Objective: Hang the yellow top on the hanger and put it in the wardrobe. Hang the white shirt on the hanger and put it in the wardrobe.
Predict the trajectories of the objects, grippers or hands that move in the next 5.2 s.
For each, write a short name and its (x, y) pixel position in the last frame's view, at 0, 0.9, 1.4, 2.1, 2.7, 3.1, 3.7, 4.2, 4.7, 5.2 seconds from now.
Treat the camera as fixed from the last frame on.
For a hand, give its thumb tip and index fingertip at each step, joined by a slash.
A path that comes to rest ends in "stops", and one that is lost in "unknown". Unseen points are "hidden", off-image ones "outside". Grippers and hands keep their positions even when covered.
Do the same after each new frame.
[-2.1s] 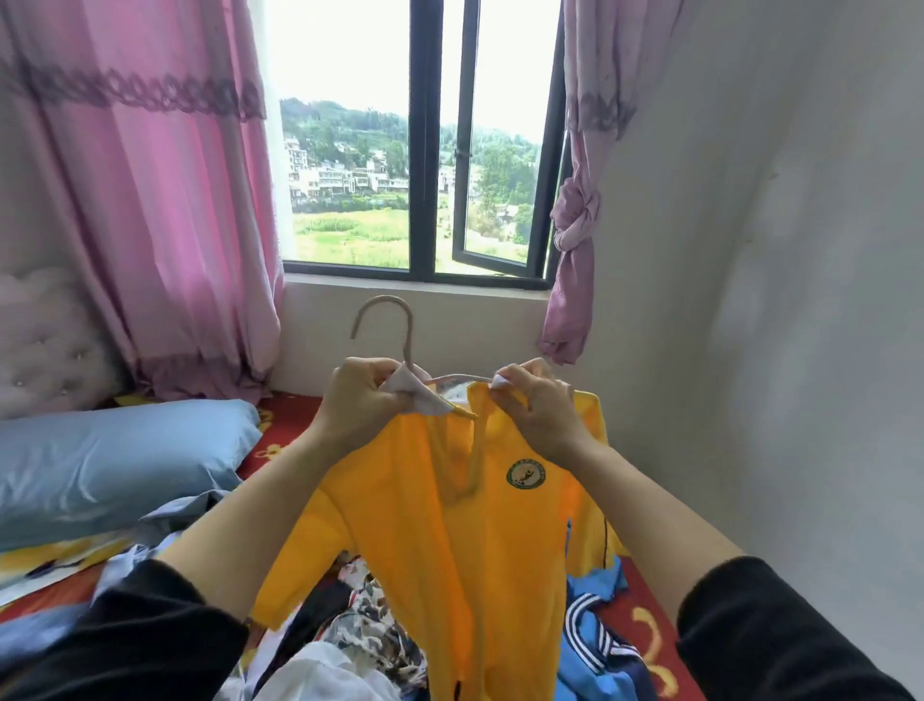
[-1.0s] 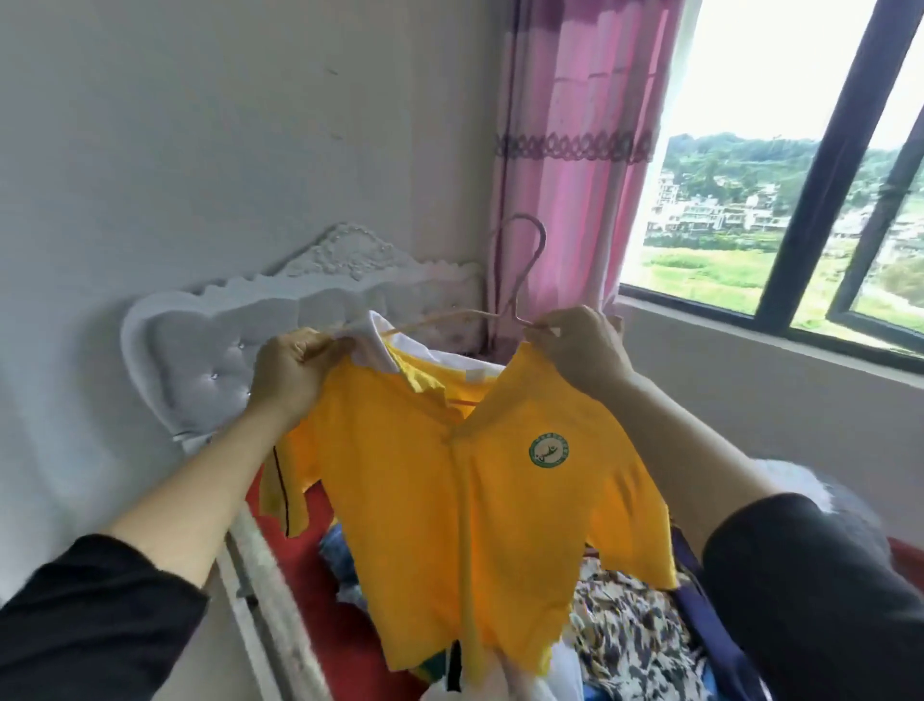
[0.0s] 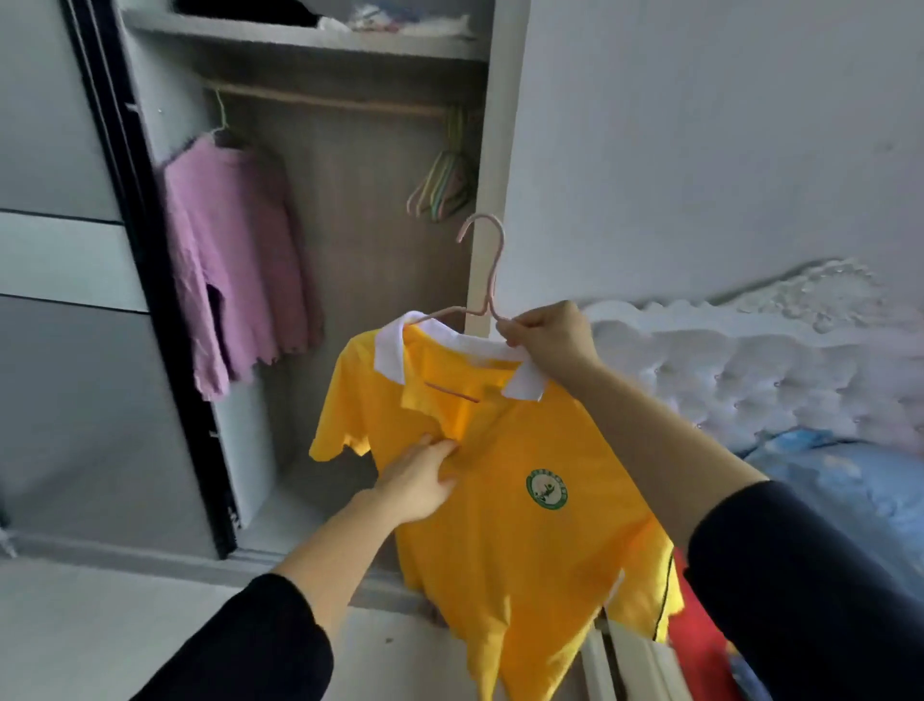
yellow polo shirt: (498, 499) (360, 341) (323, 254) (279, 224) (249, 220) (265, 171) (265, 171) (265, 171) (265, 171) hidden
pink wire hanger: (485, 317) (341, 226) (314, 150) (266, 140) (258, 137) (252, 136) (252, 136) (252, 136) hidden hidden
pink wire hanger: (423, 188) (423, 188) (423, 188) (423, 188) (423, 188) (423, 188) (418, 162) (392, 172) (382, 227) (450, 384)
left hand: (458, 472)/(461, 443) (308, 249)/(315, 240) (269, 158)/(269, 146) (229, 91)/(237, 80) (272, 101)/(269, 79) (342, 117)/(342, 91) (346, 123)/(346, 93) (349, 127)/(347, 92) (365, 209)/(373, 202) (436, 327)/(449, 335)
right hand: (497, 319)/(502, 339) (346, 230)/(349, 233) (309, 149)/(316, 153) (257, 139)/(261, 142) (299, 147)/(299, 145) (398, 156)/(405, 150) (422, 151)/(435, 151) (397, 151)/(397, 158) (381, 198)/(387, 221) (458, 338)/(439, 350)

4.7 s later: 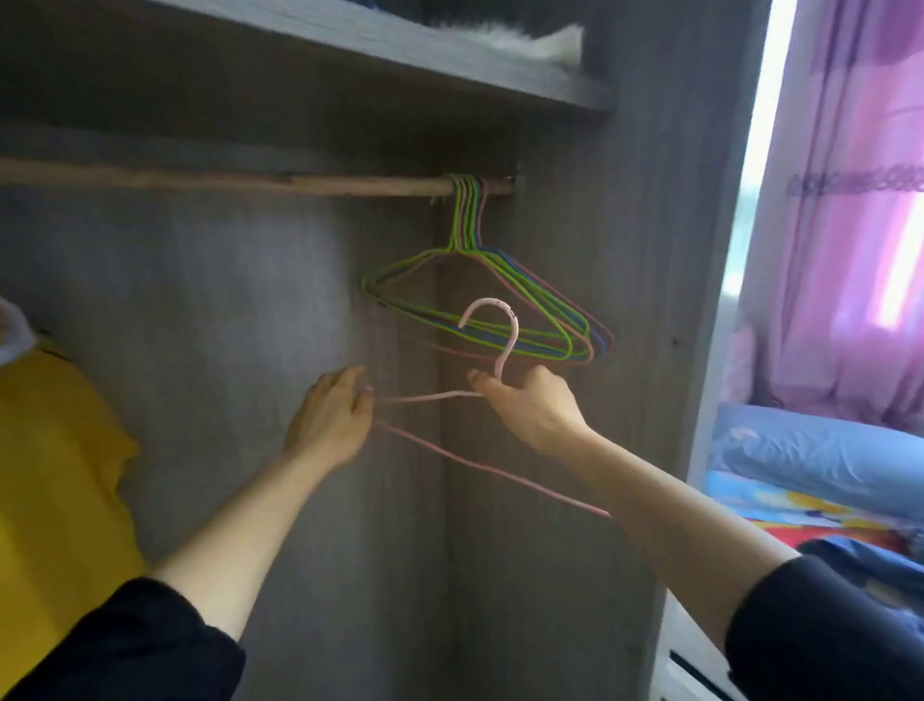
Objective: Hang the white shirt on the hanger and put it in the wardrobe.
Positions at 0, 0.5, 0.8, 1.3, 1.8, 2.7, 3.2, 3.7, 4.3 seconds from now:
pink wire hanger: (495, 426) (906, 691) outside outside outside outside outside outside outside
left hand: (361, 390)/(355, 369) (716, 572)/(722, 570) outside outside outside outside outside outside outside
right hand: (473, 369)/(504, 410) (907, 603)/outside outside outside outside outside outside outside outside

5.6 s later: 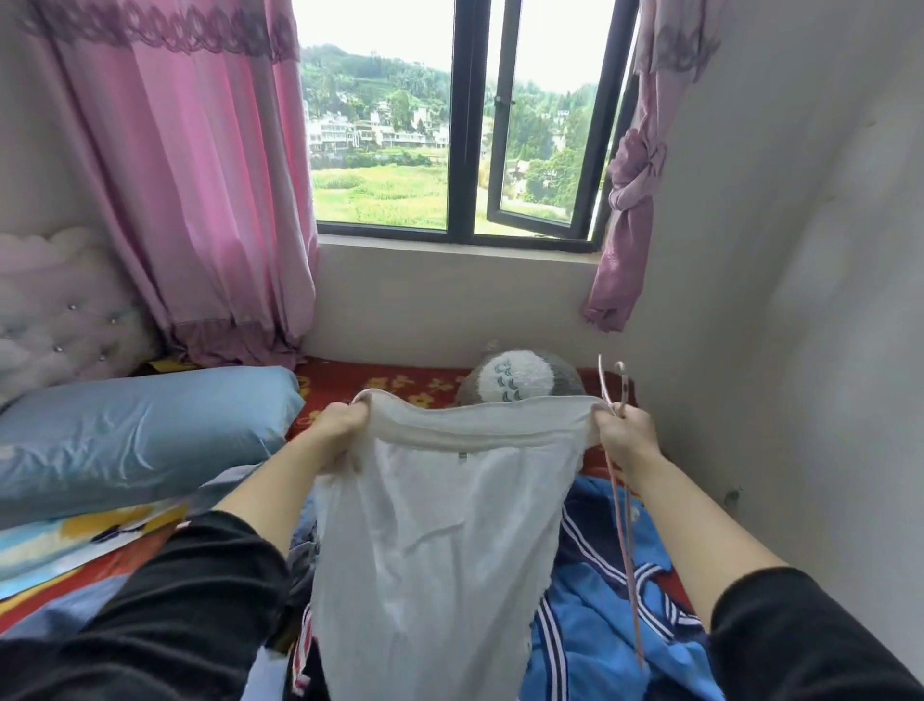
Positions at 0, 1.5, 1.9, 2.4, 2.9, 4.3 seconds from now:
pink wire hanger: (622, 484) (514, 560) (482, 602) (453, 600) (449, 564) (462, 493)
white shirt: (440, 549) (434, 642) (439, 662) (446, 659) (451, 647) (470, 638)
left hand: (369, 393)/(362, 428) (425, 505)/(440, 480) (418, 517)/(419, 532) (404, 518)/(403, 533) (374, 505)/(354, 517) (387, 485)/(401, 482)
right hand: (595, 406)/(595, 422) (485, 527)/(476, 524) (520, 593)/(478, 575) (466, 534)/(458, 548) (542, 570)/(546, 573) (536, 535)/(512, 526)

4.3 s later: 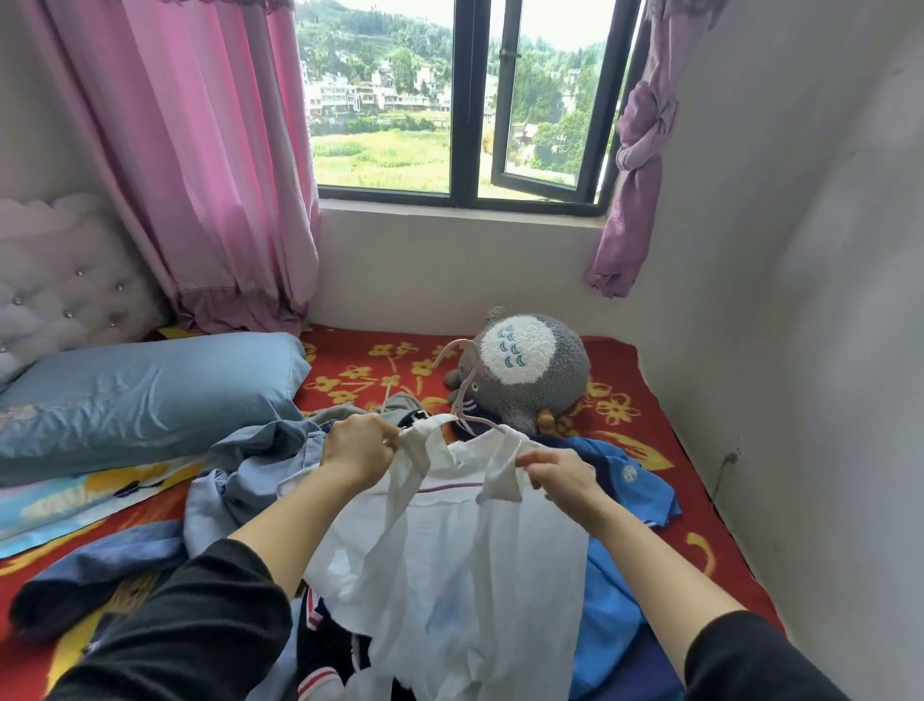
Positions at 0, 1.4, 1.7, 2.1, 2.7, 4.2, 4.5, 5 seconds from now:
pink wire hanger: (462, 441) (124, 397) outside hidden hidden hidden hidden hidden
white shirt: (469, 571) (297, 506) outside hidden hidden hidden hidden hidden
left hand: (390, 434)/(404, 432) (8, 452)/outside outside unknown
right hand: (532, 479)/(510, 471) (271, 351)/(282, 366) outside unknown

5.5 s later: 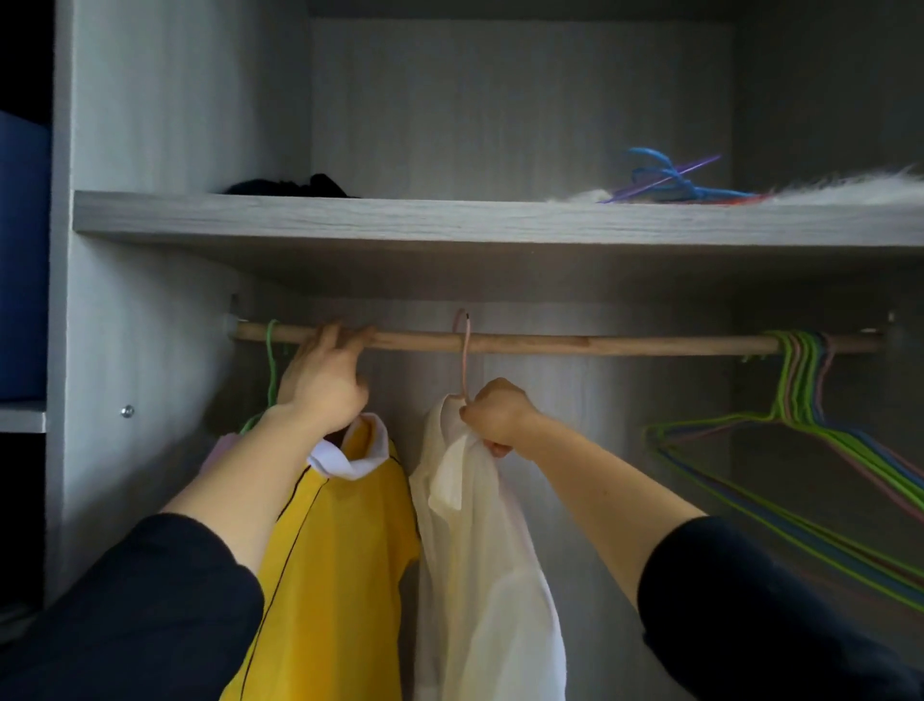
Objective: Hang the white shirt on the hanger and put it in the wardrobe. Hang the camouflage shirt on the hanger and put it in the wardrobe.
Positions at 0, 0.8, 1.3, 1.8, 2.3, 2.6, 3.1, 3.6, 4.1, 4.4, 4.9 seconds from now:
pink wire hanger: (465, 395) (397, 416) (391, 413) (391, 413) (391, 413) (391, 413) hidden hidden hidden hidden hidden
white shirt: (484, 564) (406, 612) (390, 484) (390, 484) (390, 484) (390, 484) (390, 484) hidden hidden hidden hidden
green wire hanger: (787, 463) (787, 463) (787, 463) (777, 456) (716, 456) (791, 609) outside hidden hidden hidden hidden
left hand: (357, 375)/(368, 320) (370, 359)/(369, 317) (550, 374)/(557, 321) (566, 387)/(575, 324) (576, 391)/(576, 321) (642, 480)/(616, 412) outside unknown
right hand: (463, 405)/(472, 421) (379, 453)/(395, 432) (640, 437)/(645, 427) (818, 438)/(811, 416) (737, 399)/(720, 400) (787, 544)/(785, 548) unknown

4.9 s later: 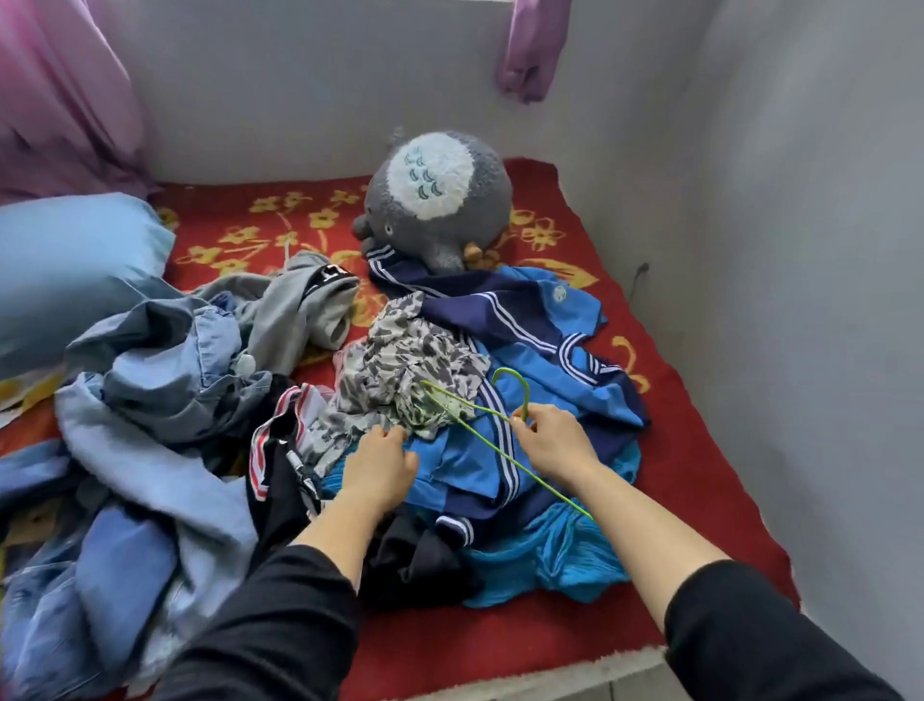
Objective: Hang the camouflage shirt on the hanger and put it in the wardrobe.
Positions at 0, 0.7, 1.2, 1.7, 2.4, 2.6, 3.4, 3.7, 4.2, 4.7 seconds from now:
green wire hanger: (508, 438) (520, 375) (501, 377) (465, 314) (463, 276) (521, 229) (495, 258) (476, 286) (420, 300) (420, 338)
camouflage shirt: (401, 376) (406, 377) (418, 360) (364, 356) (341, 341) (346, 319) (367, 369) (348, 393) (344, 395) (334, 405)
left hand: (408, 449)/(400, 439) (461, 390)/(462, 404) (415, 321)/(437, 325) (343, 171)/(362, 176) (216, 296)/(225, 293) (183, 249)/(196, 251) (298, 201)/(300, 232) (270, 220)/(272, 247) (361, 256)/(364, 243) (298, 279)/(338, 281)
right hand: (513, 415)/(518, 435) (532, 374)/(527, 377) (475, 383)/(467, 349) (418, 296)/(403, 270) (432, 164)/(430, 176) (497, 128)/(487, 159) (476, 176)/(488, 199) (479, 238)/(481, 252) (396, 265)/(399, 273) (429, 305)/(394, 304)

